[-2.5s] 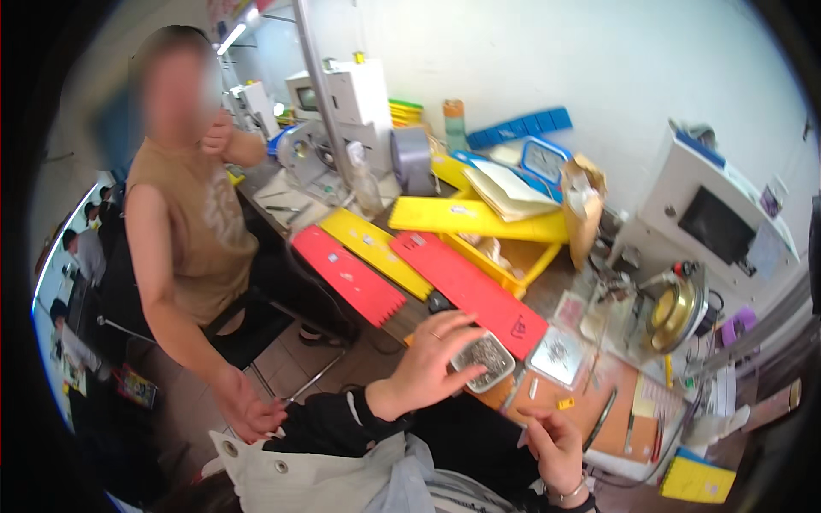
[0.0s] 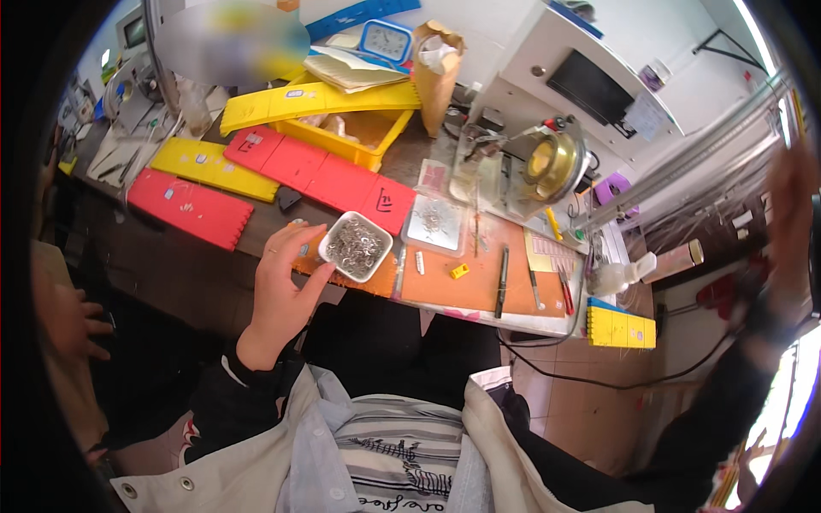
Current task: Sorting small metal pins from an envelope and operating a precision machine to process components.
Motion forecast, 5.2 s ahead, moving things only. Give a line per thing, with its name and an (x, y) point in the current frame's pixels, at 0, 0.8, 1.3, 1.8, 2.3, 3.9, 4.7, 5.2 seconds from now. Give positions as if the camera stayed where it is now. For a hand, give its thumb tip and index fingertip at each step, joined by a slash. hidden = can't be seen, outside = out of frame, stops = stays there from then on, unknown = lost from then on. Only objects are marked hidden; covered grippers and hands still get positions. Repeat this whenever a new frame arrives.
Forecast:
small white square bowl of metal pins: (355, 246) (355, 249) (355, 249) (355, 249) (347, 248) (361, 241) (361, 231) (349, 246)
left hand: (319, 263)/(317, 227) (329, 244)/(331, 236) (330, 247)/(337, 237) (327, 244)/(333, 235) (324, 245)/(329, 220) (361, 284)/(374, 200) (350, 280)/(357, 204) (351, 276)/(360, 200)

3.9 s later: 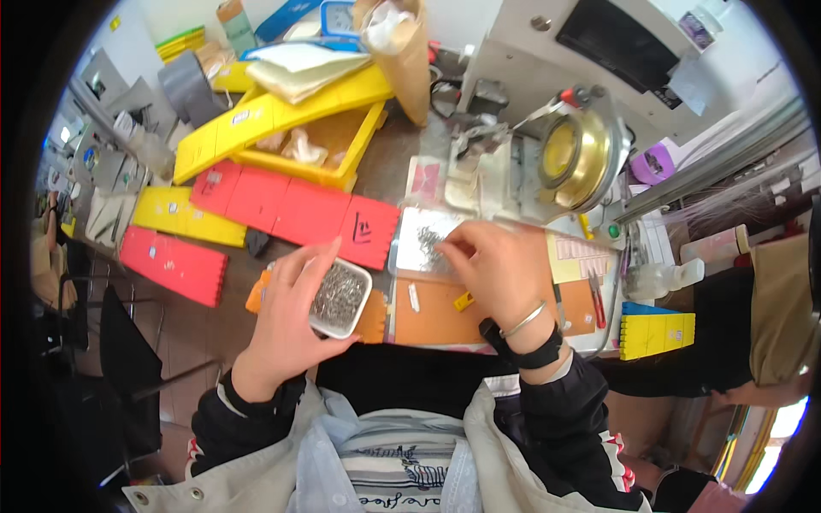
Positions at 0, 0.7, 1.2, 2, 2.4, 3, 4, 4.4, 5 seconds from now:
small white square bowl of metal pins: (336, 296) (342, 274) (331, 295) (325, 296) (317, 302) (319, 238) (416, 165) (393, 165) (397, 175)
left hand: (349, 336)/(342, 248) (343, 323)/(330, 247) (343, 319)/(332, 241) (340, 322)/(318, 242) (329, 334)/(301, 245) (338, 276)/(305, 172) (407, 209)/(398, 127) (389, 192)/(378, 132) (394, 192)/(378, 136)
right hand: (449, 251)/(454, 246) (489, 302)/(480, 275) unknown

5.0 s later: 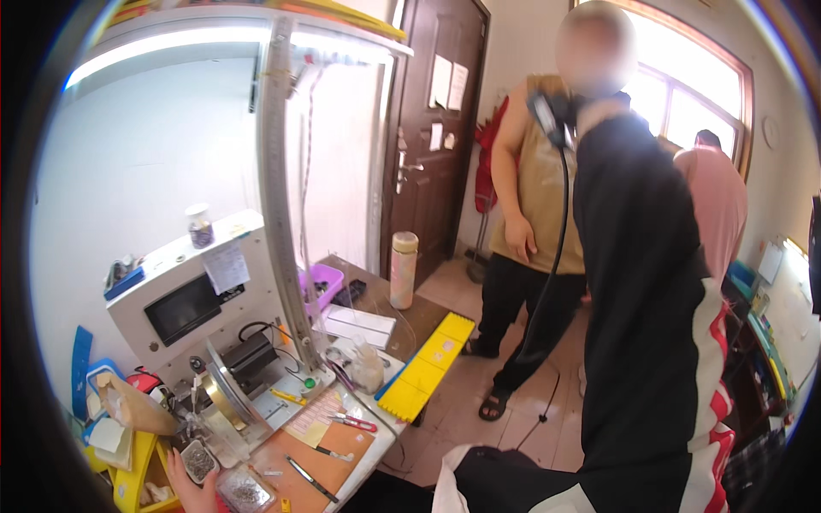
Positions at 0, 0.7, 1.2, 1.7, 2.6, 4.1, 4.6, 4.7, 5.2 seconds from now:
left hand: (208, 471)/(174, 447) outside/(207, 489) outside outside outside outside (177, 436)/(175, 434) (175, 433)/(173, 433) (182, 435)/(178, 430)
right hand: (558, 16)/(554, 16) (479, 238)/(472, 233) (408, 342)/(396, 326) (331, 463)/(320, 460) (334, 472)/(326, 470) (330, 469)/(330, 467) (329, 464)/(331, 463) (330, 464)/(331, 464) (324, 475)/(322, 469)

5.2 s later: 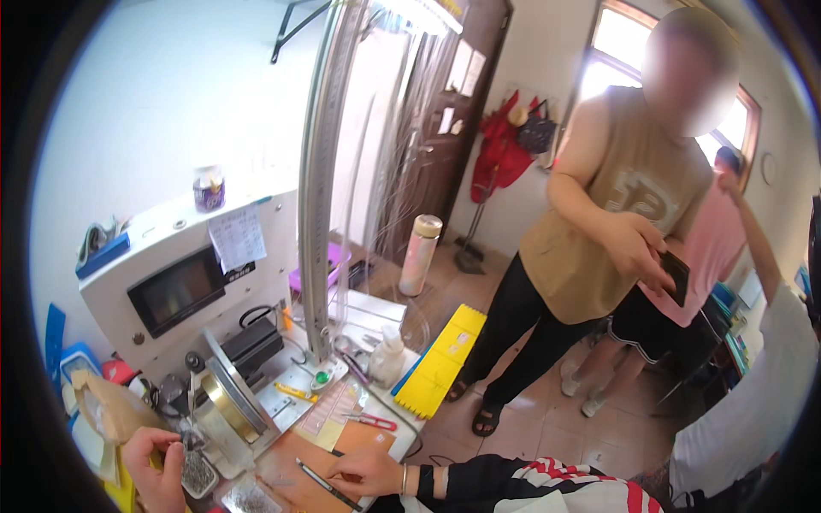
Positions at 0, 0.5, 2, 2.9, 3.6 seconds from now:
left hand: (172, 447)/(167, 442) (162, 439)/(154, 429) (217, 471)/(204, 432) (205, 454)/(171, 401) (186, 451)/(160, 400)
right hand: (335, 481)/(332, 474) (685, 307)/(604, 192) (459, 371)/(377, 238) unknown

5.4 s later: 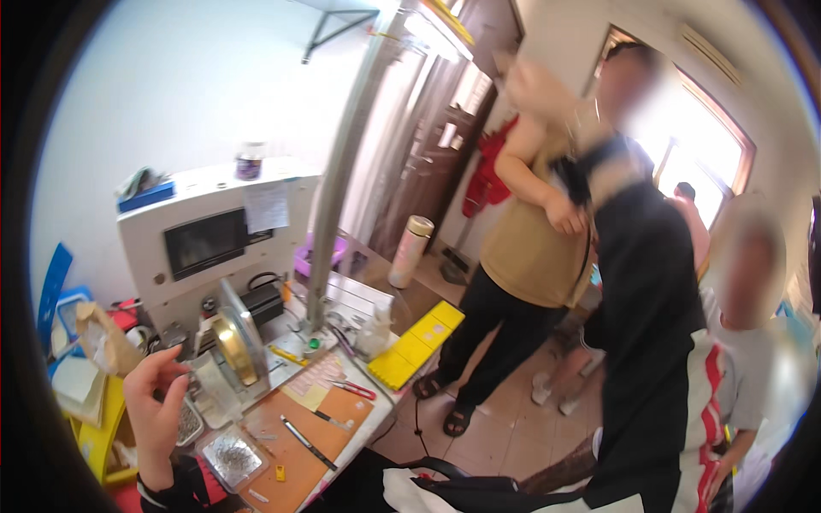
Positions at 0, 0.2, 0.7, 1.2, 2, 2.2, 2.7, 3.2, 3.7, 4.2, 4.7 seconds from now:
left hand: (182, 385)/(176, 353) (183, 372)/(179, 340) (174, 377)/(169, 347) (163, 371)/(160, 354) (179, 392)/(178, 367) (176, 456)/(171, 439) (225, 447)/(221, 440) (224, 442)/(219, 435) (221, 442)/(218, 439) stops
right hand: (496, 73)/(489, 66) outside (513, 284)/(508, 278) (496, 314)/(491, 307) (342, 478)/(312, 462) (325, 473)/(308, 468) (315, 434)/(306, 430) stops

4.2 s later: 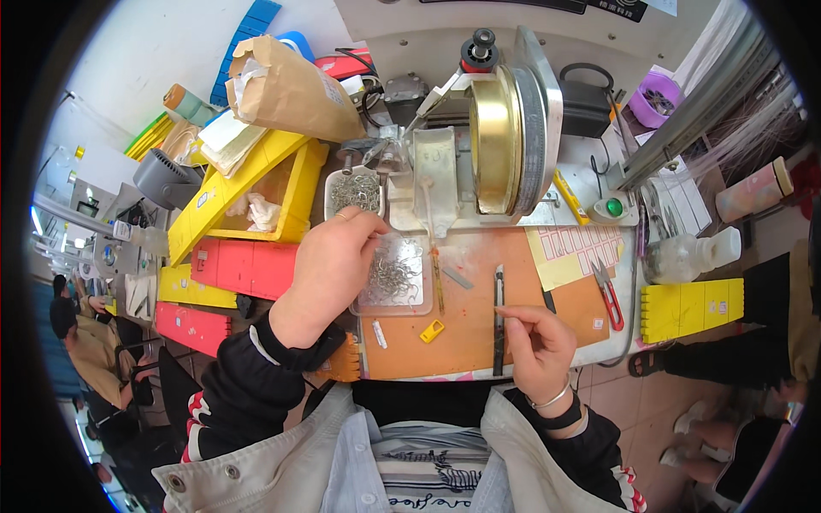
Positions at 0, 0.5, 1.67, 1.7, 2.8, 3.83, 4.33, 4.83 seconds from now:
long yellow plastic board: (228, 187) (228, 187) (228, 187) (228, 187) (228, 187) (228, 187) (214, 163) (192, 119)
left hand: (378, 246)/(381, 234) (386, 243)/(383, 239) (380, 276)/(378, 269) (380, 277)/(382, 266) (411, 290)/(426, 272) (327, 271)/(317, 256) unknown
right hand: (511, 320)/(502, 311) (508, 320)/(501, 310) (773, 194)/(795, 173) (775, 167)/(796, 152) (765, 243)/(791, 209) (663, 378)/(667, 331) (600, 349)/(595, 305) (450, 409)/(444, 352)

